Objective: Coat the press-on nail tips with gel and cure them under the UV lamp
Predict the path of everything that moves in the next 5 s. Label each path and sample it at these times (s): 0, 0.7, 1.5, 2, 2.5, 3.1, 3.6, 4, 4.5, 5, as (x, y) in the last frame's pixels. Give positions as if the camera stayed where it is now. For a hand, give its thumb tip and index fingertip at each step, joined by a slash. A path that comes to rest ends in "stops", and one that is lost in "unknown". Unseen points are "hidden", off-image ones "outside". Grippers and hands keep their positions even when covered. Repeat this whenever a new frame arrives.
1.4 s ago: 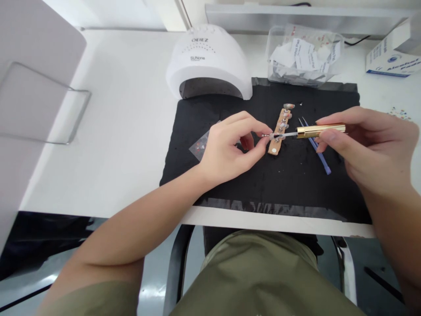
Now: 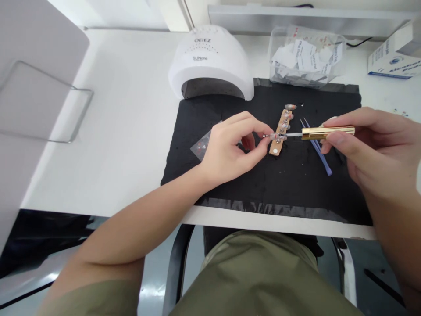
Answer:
gold-handled gel brush: (317, 133) (311, 136) (322, 124) (314, 136) (311, 134) (312, 132) (314, 130) (317, 133) (311, 133) (311, 132)
right hand: (323, 134)/(329, 123) (318, 140)/(323, 126) (329, 124)/(334, 113) (320, 140)/(329, 123) (320, 136)/(324, 124) (319, 133)/(322, 123) (319, 130)/(323, 122) (324, 136)/(330, 122) (317, 137)/(323, 124) (317, 134)/(321, 124)

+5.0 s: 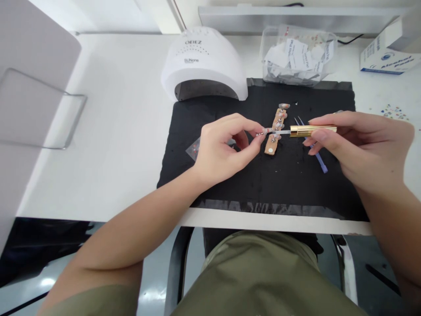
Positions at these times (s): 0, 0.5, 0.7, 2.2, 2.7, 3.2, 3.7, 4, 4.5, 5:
right hand: (309, 133)/(312, 122) (311, 131)/(312, 122) (311, 130)/(312, 122) (312, 136)/(315, 123) (312, 132)/(313, 123) (316, 134)/(317, 125) (314, 138)/(320, 125) (311, 144)/(322, 124) (311, 139)/(316, 125) (314, 134)/(315, 125)

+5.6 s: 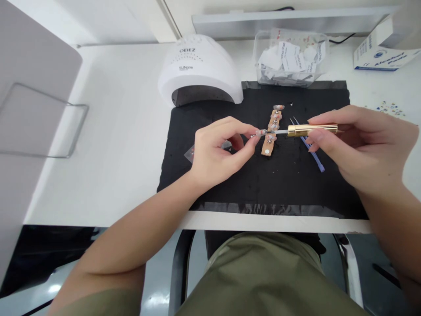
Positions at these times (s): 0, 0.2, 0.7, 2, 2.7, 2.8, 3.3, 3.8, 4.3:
right hand: (309, 131)/(309, 124) (308, 134)/(309, 124) (307, 138)/(310, 123) (312, 142)/(324, 119) (308, 134)/(311, 125) (307, 135)/(310, 127) (305, 136)/(306, 129) (305, 135)/(306, 130) (308, 133)/(310, 126)

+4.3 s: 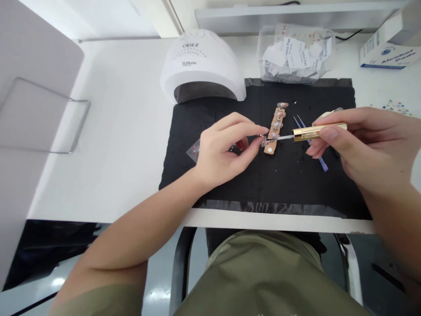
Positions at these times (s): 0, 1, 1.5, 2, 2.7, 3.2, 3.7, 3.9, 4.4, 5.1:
right hand: (315, 130)/(317, 124) (311, 130)/(313, 125) (313, 127)/(313, 123) (316, 124)/(317, 120) (311, 132)/(311, 127) (312, 129)/(312, 126) (313, 123)/(314, 122) (315, 123)/(315, 121) (311, 134)/(310, 130) (317, 124)/(317, 119)

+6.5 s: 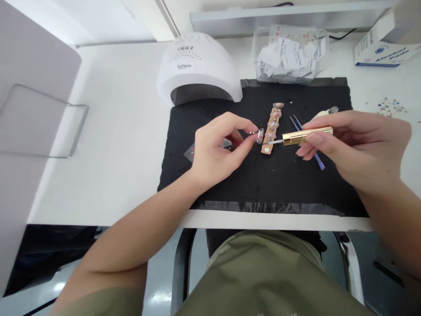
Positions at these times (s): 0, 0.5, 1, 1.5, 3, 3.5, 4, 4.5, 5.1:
gold-handled gel brush: (297, 138) (301, 128) (298, 135) (301, 128) (302, 126) (294, 139) (303, 126) (299, 133) (302, 127)
right hand: (303, 136)/(306, 130) (308, 125)/(307, 120) (306, 131)/(306, 127) (309, 125)/(309, 120) (310, 123)/(311, 118) (301, 137)/(302, 131) (311, 122)/(312, 115) (307, 131)/(308, 124) (311, 124)/(311, 118)

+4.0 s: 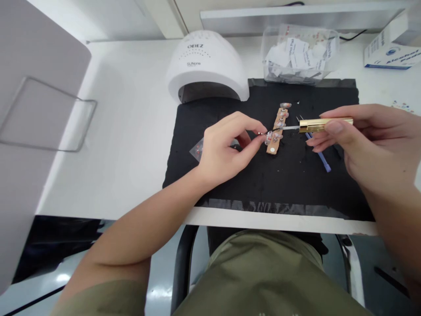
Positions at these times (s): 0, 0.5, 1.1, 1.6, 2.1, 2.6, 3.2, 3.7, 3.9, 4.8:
gold-handled gel brush: (313, 126) (309, 133) (312, 127) (309, 132) (307, 136) (312, 128) (306, 139) (313, 128) (317, 123) (312, 132)
left hand: (262, 135)/(262, 136) (263, 134)/(262, 135) (262, 135)/(262, 137) (262, 133)/(262, 135) (262, 134)/(262, 135) (265, 135)/(263, 138) (269, 135)/(264, 135) stops
right hand: (321, 122)/(323, 115) (317, 131)/(318, 124) (321, 125)/(322, 118) (318, 128)/(318, 123) (314, 132)/(315, 128) (319, 125)/(321, 119) (313, 138)/(317, 131) (319, 128)/(323, 118) (324, 124)/(328, 113) (318, 131)/(321, 121)

